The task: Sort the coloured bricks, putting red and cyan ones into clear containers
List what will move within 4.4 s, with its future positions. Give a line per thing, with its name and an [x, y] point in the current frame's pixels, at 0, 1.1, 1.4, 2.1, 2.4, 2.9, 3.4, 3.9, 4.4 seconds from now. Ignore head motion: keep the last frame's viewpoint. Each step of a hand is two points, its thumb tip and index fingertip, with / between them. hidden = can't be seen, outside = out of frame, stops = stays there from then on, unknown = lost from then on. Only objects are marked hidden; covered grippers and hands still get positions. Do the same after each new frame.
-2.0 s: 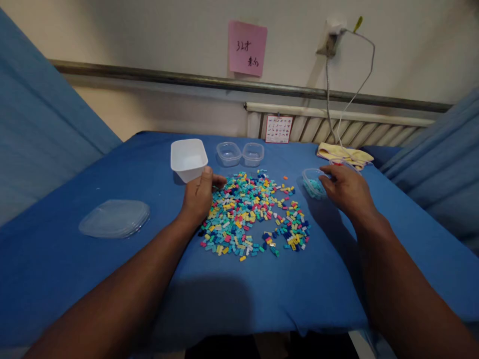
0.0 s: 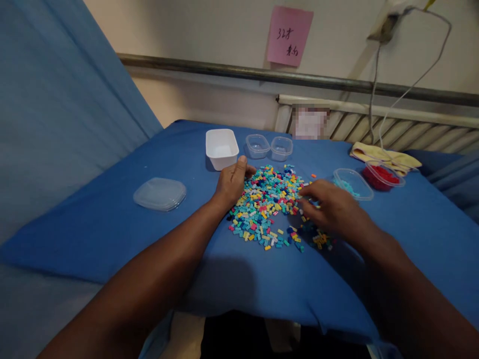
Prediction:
left hand: [245, 156]/[256, 174] [246, 157]/[257, 174] [246, 157]/[258, 174] [246, 156]/[256, 174] [245, 155]/[254, 172] [243, 153]/[252, 170] [260, 169]/[260, 170] [295, 232]/[292, 200] [268, 191]/[263, 175]
right hand: [304, 201]/[300, 199] [282, 239]/[267, 240] [284, 236]/[272, 240] [266, 246]/[274, 252] [312, 192]/[306, 191] [362, 173]/[359, 165] unknown

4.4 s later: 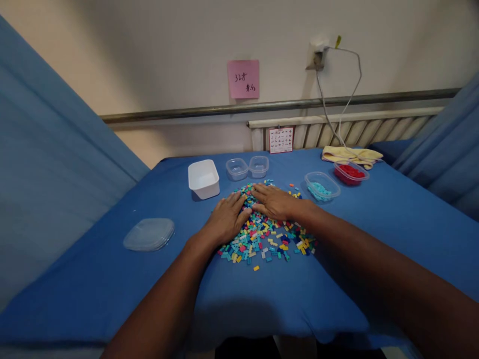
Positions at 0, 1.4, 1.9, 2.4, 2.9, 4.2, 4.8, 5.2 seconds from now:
left hand: [253, 210]/[248, 195] [250, 239]/[242, 215] [274, 261]/[268, 230] [225, 213]/[230, 205] [224, 210]/[227, 205] [251, 231]/[248, 211] [269, 218]/[266, 201] [263, 247]/[262, 221]
right hand: [251, 209]/[249, 193] [292, 243]/[291, 215] [287, 279]/[279, 237] [275, 198]/[285, 191] [268, 197]/[275, 190] [257, 240]/[250, 216] [275, 231]/[267, 210] [276, 273]/[262, 235]

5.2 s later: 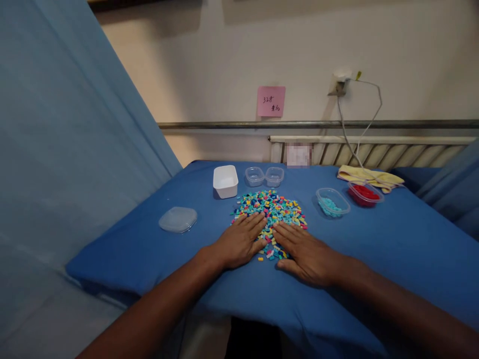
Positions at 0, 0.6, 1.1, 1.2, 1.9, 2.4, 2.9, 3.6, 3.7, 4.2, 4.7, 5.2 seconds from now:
left hand: [269, 245]/[271, 223] [250, 218]/[255, 209] [233, 186]/[240, 200] [234, 188]/[240, 201] [237, 187]/[245, 200] stops
right hand: [277, 268]/[270, 235] [296, 267]/[281, 245] [277, 246]/[267, 248] [280, 249]/[270, 251] [285, 261]/[269, 258] [303, 235]/[292, 233] [288, 249]/[275, 248] [296, 247]/[279, 244] [299, 245]/[282, 243] [303, 239]/[287, 238] [313, 237]/[295, 235] [310, 234]/[293, 231]

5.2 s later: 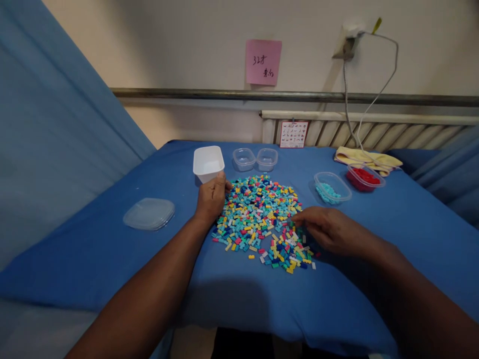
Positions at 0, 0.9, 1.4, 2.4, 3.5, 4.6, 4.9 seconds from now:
left hand: [222, 174]/[231, 189] [223, 174]/[231, 190] [224, 174]/[232, 190] [268, 219]/[270, 201] [242, 186]/[245, 181] [234, 179]/[240, 190] [234, 180]/[241, 188]
right hand: [308, 227]/[288, 225] [304, 227]/[288, 227] [287, 227]/[285, 230] [275, 260]/[261, 256] [283, 250]/[265, 241] [271, 275]/[246, 268] [274, 257]/[252, 247]

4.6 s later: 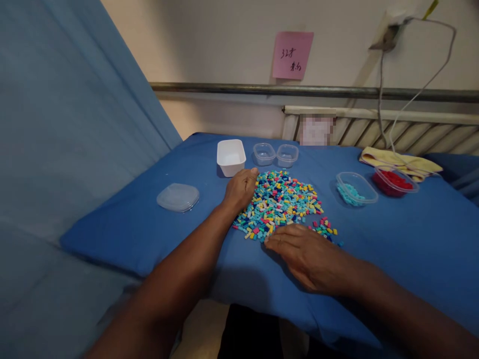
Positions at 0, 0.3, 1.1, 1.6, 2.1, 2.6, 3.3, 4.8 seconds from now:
left hand: [256, 169]/[260, 181] [256, 170]/[260, 179] [255, 169]/[260, 179] [255, 169]/[259, 181] [262, 176]/[264, 177] [291, 224]/[286, 200] [309, 224]/[300, 197] [291, 222]/[286, 199]
right hand: [288, 262]/[264, 252] [292, 246]/[270, 234] [281, 265]/[256, 255] [273, 280]/[256, 266] [304, 224]/[291, 215] [296, 229]/[289, 207] [301, 218]/[297, 199] [293, 220]/[287, 198]

